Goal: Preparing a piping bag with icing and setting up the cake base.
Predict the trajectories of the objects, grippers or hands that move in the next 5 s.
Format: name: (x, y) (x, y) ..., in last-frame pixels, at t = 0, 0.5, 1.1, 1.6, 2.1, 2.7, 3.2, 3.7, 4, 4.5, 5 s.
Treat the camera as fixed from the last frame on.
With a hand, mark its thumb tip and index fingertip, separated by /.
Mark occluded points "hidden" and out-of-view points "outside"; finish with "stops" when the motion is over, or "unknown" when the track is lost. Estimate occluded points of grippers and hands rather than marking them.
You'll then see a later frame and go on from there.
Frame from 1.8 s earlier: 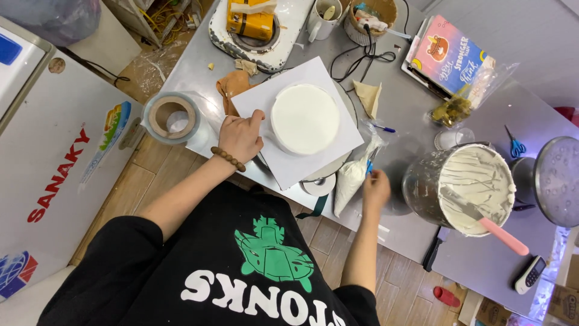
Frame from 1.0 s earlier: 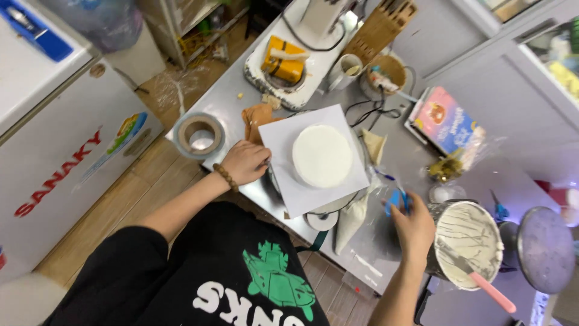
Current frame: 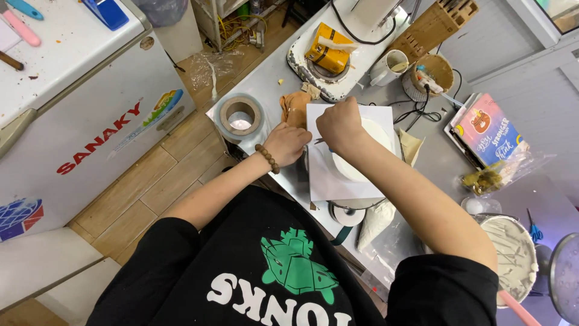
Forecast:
blue-handled scissors: (322, 139) (312, 149) (311, 153) (364, 189) (384, 223) (390, 245) (401, 242) stops
roll of clear plastic film: (241, 116) (241, 116) (241, 116) (231, 117) (238, 121) (235, 119) (237, 130) (207, 209) (194, 287) outside hidden
left hand: (301, 147)/(304, 141) (299, 146)/(303, 142) (292, 154)/(289, 142) (255, 133)/(246, 120) (239, 147)/(238, 122) (232, 131)/(235, 131) (241, 149)/(238, 133) (208, 231)/(193, 213) (196, 322)/(188, 310) outside unknown
right hand: (331, 130)/(333, 130) (317, 137)/(320, 138) (321, 144)/(324, 147) (361, 201)/(360, 189) (378, 235)/(384, 216) (392, 247)/(400, 250) (300, 214)/(302, 206) (217, 226)/(211, 212) (201, 283)/(191, 273) (238, 321)/(231, 318) (254, 306)/(249, 301)

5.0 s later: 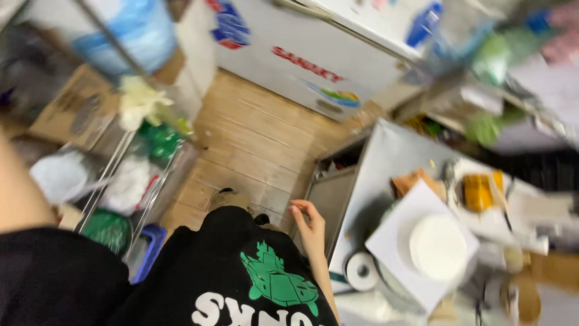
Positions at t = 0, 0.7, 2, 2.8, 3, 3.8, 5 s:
white frosted cake on square board: (438, 246) (438, 246) (474, 279) (429, 259) (429, 259) hidden hidden
round metal cake turntable: (423, 256) (423, 256) (432, 267) hidden hidden hidden hidden
right hand: (295, 207)/(294, 202) (350, 270)/(346, 268) (350, 297)/(354, 295) (309, 231)/(301, 230) (298, 238)/(296, 232) outside outside

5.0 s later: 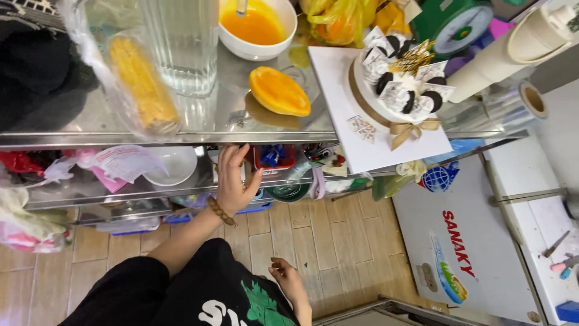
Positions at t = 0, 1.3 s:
left hand: (261, 170)/(248, 147) (400, 308)/(424, 297)
right hand: (271, 268)/(273, 258) outside/(415, 282)

